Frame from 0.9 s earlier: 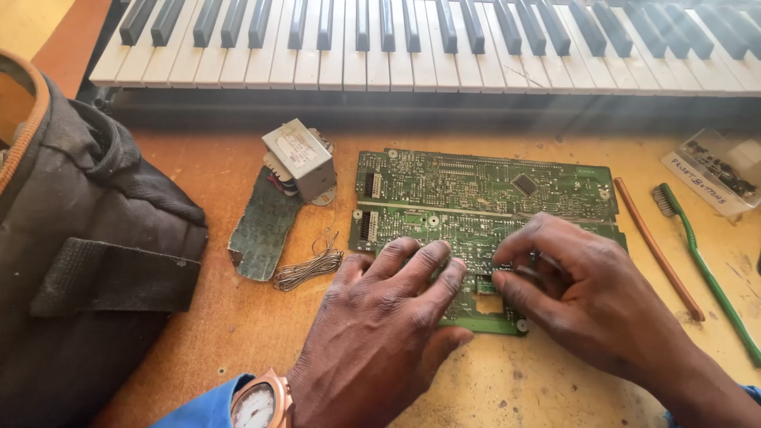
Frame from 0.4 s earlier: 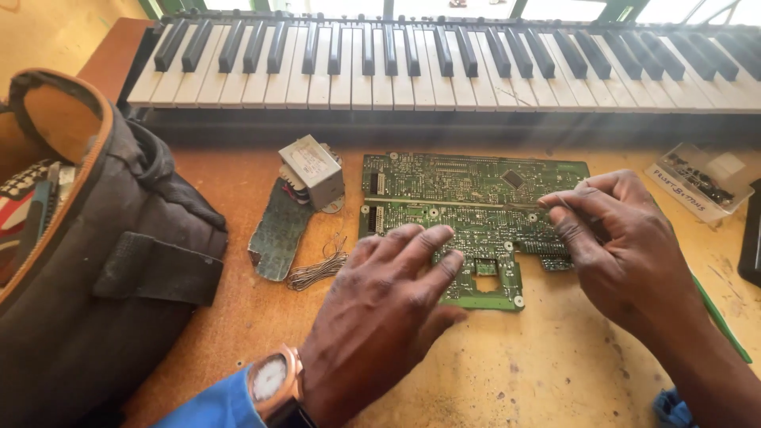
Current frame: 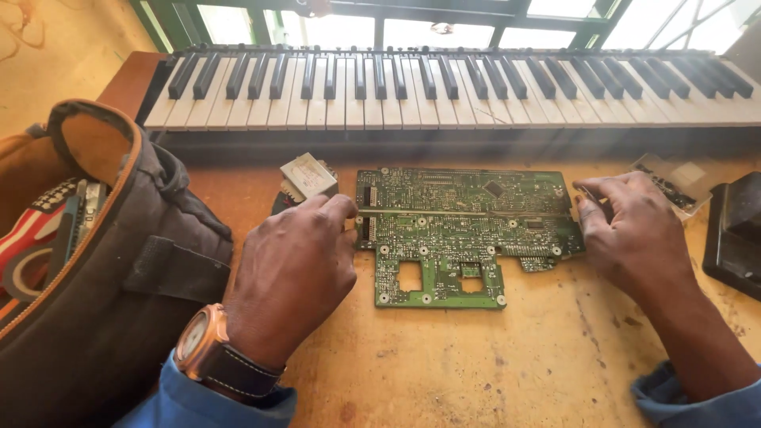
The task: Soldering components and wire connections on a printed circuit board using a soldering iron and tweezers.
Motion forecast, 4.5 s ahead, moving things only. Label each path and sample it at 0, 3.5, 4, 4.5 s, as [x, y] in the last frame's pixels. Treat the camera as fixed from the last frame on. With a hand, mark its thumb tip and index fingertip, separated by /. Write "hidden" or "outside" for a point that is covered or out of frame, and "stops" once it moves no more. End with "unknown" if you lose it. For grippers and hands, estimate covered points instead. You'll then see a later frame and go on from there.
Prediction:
metal tweezers: [591, 197] [608, 226] stops
left hand: [345, 235]/[349, 221] [470, 291]/[461, 301] [477, 286]/[466, 285] [433, 254]/[424, 264]

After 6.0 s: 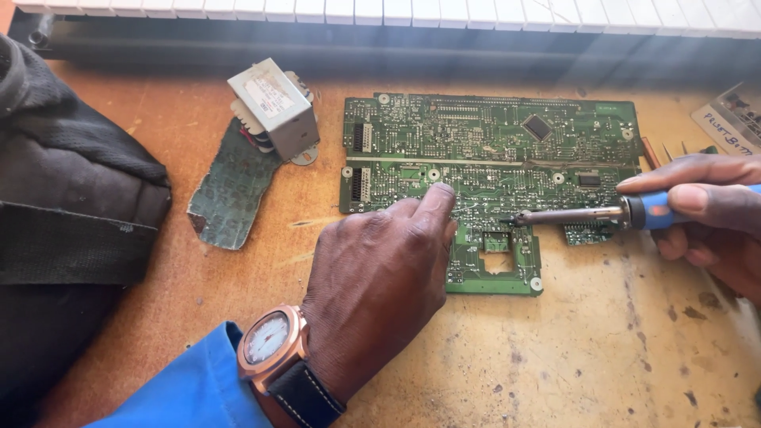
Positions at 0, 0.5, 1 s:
right hand: [675, 200]/[630, 190] [670, 193]/[658, 194] [666, 186]/[662, 198]

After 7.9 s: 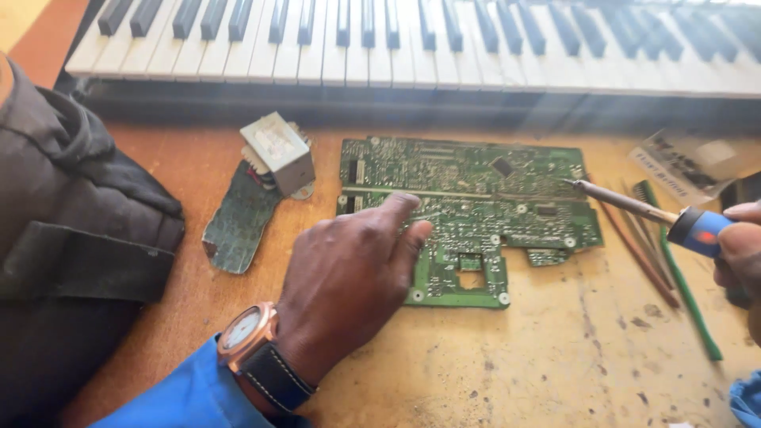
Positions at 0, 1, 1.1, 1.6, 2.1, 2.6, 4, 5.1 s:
green and brown printed circuit board: [466, 212] [471, 214] [474, 214] [478, 209] [479, 216] [478, 217] [474, 216] [486, 209]
blue-handled soldering iron: hidden [631, 252] [673, 241] outside outside outside stops
metal tweezers: [648, 244] [648, 244] [648, 244] [648, 244] [648, 244] [648, 244] hidden [746, 188]
left hand: [424, 227]/[409, 224] [428, 306]/[418, 313] [428, 305]/[416, 313] [428, 309]/[435, 305] [440, 316]/[444, 317] [448, 320]/[454, 318] [449, 311]/[480, 277] [480, 298]/[496, 266]

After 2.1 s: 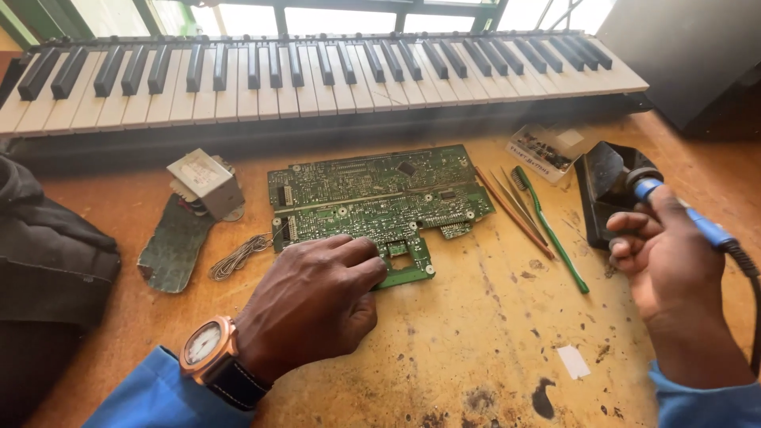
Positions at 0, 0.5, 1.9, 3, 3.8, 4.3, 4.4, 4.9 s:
green and brown printed circuit board: [378, 208] [377, 209] [378, 210] [380, 201] [408, 135] [359, 97] [354, 124] [359, 211]
metal tweezers: [520, 203] [520, 203] hidden [531, 154] [466, 227] [417, 209] [408, 213] [393, 239]
left hand: [359, 294]/[363, 294] [365, 295]/[370, 293] [369, 290]/[388, 257] [384, 270]/[393, 243] [375, 227]/[369, 193] [305, 214]/[321, 180] [302, 219]/[317, 188] [320, 182]/[346, 208]
right hand: [659, 187]/[640, 199] [599, 198]/[585, 216] [515, 188]/[517, 182] [535, 157]/[540, 152] [460, 245]/[456, 243] [419, 224]/[408, 211] [412, 225]/[398, 215] [405, 249]/[396, 247]

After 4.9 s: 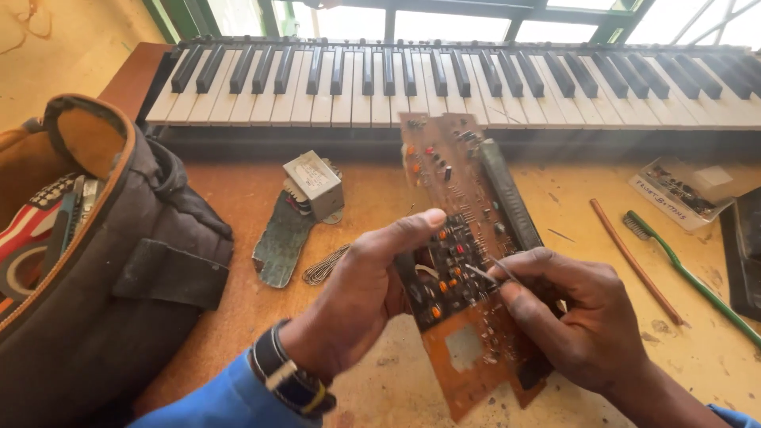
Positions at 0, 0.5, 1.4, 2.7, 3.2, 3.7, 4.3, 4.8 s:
green and brown printed circuit board: [470, 244] [489, 225] [449, 201] [431, 207] [462, 205] [483, 222] [484, 228] [480, 231]
metal tweezers: [499, 277] [571, 255] [502, 294] [507, 279] [534, 296] [545, 284] [540, 288] [530, 290]
left hand: [437, 209]/[458, 239] [467, 254]/[481, 258] [477, 284]/[478, 266] [481, 301]/[453, 255] [488, 302]/[484, 271] [482, 302]/[490, 274] [485, 289]/[492, 278] [478, 290]/[479, 291]
right hand: [507, 288]/[495, 282] [569, 271]/[565, 258] [500, 310]/[513, 321] [502, 294]/[506, 304] [523, 292]/[537, 306] [529, 290]/[540, 295] [526, 297]/[538, 296] [508, 293]/[523, 294]

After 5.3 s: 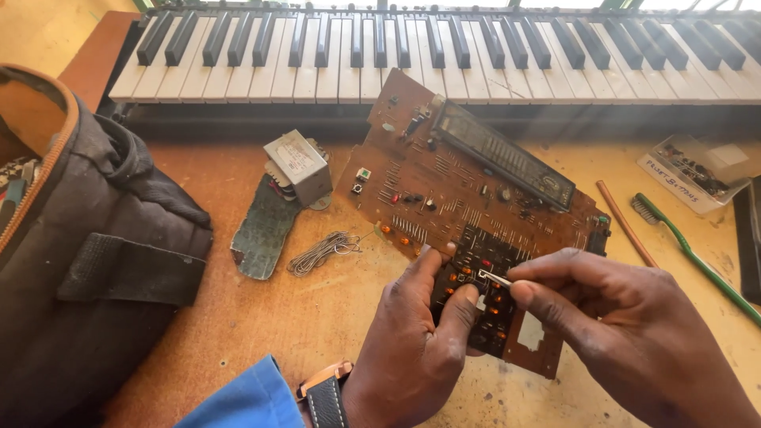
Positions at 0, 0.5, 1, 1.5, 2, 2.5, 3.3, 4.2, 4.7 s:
green and brown printed circuit board: [476, 212] [478, 198] [467, 198] [481, 206] [460, 176] [467, 178] [507, 102] [505, 119] [544, 148]
metal tweezers: [514, 285] [519, 285] [497, 278] [507, 273] [567, 249] [641, 227] [597, 205] [548, 151] [590, 238]
left hand: [471, 286]/[473, 277] [485, 291]/[491, 272] [472, 285]/[474, 267] [472, 274]/[472, 273] [464, 243]/[438, 242] [460, 258]/[454, 243] [460, 265]/[435, 268] [443, 293]/[466, 266] [488, 299]/[473, 283]
right hand: [520, 297]/[506, 291] [525, 296]/[529, 302] [499, 283]/[508, 293] [512, 275]/[517, 300] [577, 266]/[567, 251] [625, 245]/[679, 175] [558, 203]/[586, 170] [490, 189]/[522, 164] [624, 219]/[623, 201]

